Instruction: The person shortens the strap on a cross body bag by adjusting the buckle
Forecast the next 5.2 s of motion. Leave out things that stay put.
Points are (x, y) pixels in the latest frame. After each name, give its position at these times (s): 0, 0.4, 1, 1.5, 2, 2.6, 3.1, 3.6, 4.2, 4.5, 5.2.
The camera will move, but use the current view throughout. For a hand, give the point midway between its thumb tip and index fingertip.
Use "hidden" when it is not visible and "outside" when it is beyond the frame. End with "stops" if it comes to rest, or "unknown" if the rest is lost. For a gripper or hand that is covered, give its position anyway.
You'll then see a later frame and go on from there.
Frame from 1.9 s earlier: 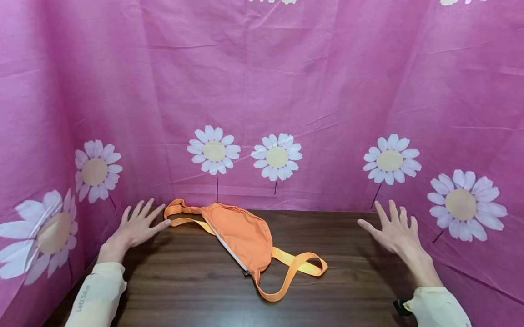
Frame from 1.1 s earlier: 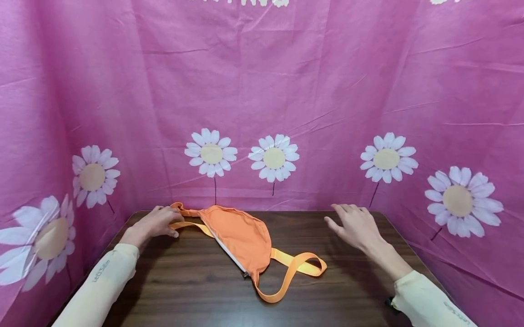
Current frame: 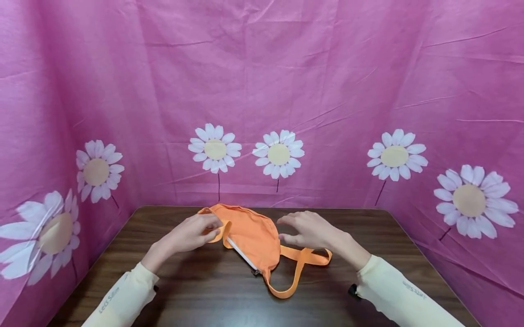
orange crossbody bag with strap: (250, 236) (262, 243) (264, 242) (267, 242) (269, 242) (275, 243) stops
left hand: (224, 234) (250, 236) (257, 238) (249, 222) (259, 221) (270, 223) (272, 226) stops
right hand: (283, 233) (264, 236) (281, 227) (296, 220) (283, 218) (275, 222) (274, 224) (276, 221) (277, 225) stops

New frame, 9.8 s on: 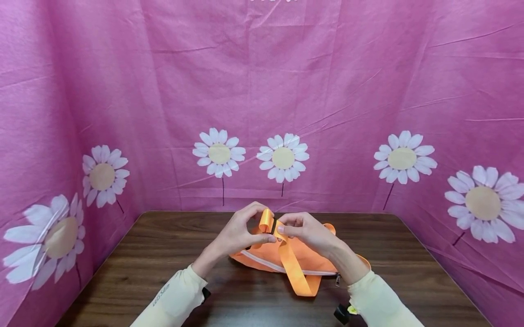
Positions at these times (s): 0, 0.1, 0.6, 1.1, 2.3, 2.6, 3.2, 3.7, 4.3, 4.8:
orange crossbody bag with strap: (283, 251) (283, 251) (285, 250) (285, 251) (290, 249) (295, 248) stops
right hand: (282, 233) (283, 233) (286, 232) (282, 230) (298, 219) (308, 210) (317, 206) (294, 222) (291, 227) (291, 229)

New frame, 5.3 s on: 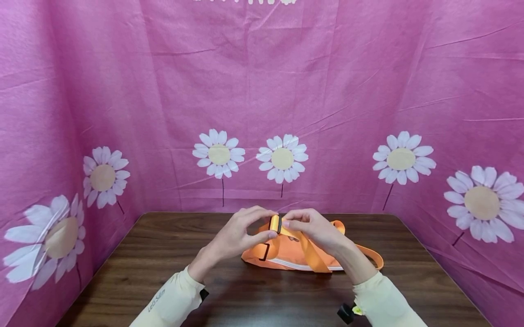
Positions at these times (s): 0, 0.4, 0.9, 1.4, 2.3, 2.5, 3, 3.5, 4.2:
right hand: (288, 229) (292, 229) (288, 233) (295, 232) (291, 232) (289, 232) (295, 233) (293, 235) (286, 240)

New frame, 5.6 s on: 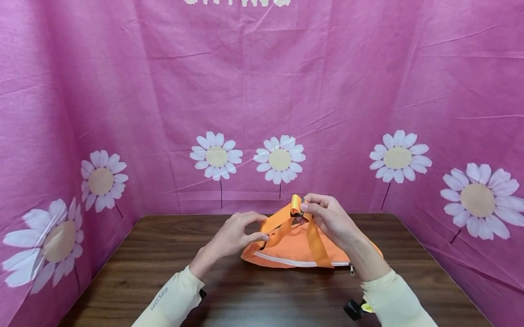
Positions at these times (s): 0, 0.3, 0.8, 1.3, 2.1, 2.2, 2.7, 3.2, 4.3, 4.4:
right hand: (306, 211) (310, 208) (301, 216) (286, 230) (289, 233) (288, 233) (285, 232) (293, 232) (285, 235) (285, 235)

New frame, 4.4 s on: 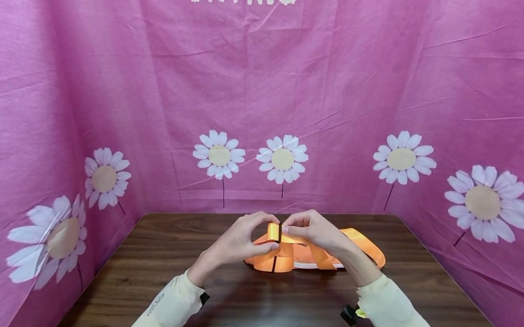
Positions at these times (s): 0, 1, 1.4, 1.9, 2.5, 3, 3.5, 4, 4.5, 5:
left hand: (284, 238) (284, 237) (283, 238) (281, 236) (282, 241) (282, 241) (281, 236) (284, 242) (277, 234) (270, 234)
right hand: (288, 235) (291, 234) (290, 235) (296, 233) (286, 237) (285, 242) (291, 235) (293, 230) (301, 222) (315, 213)

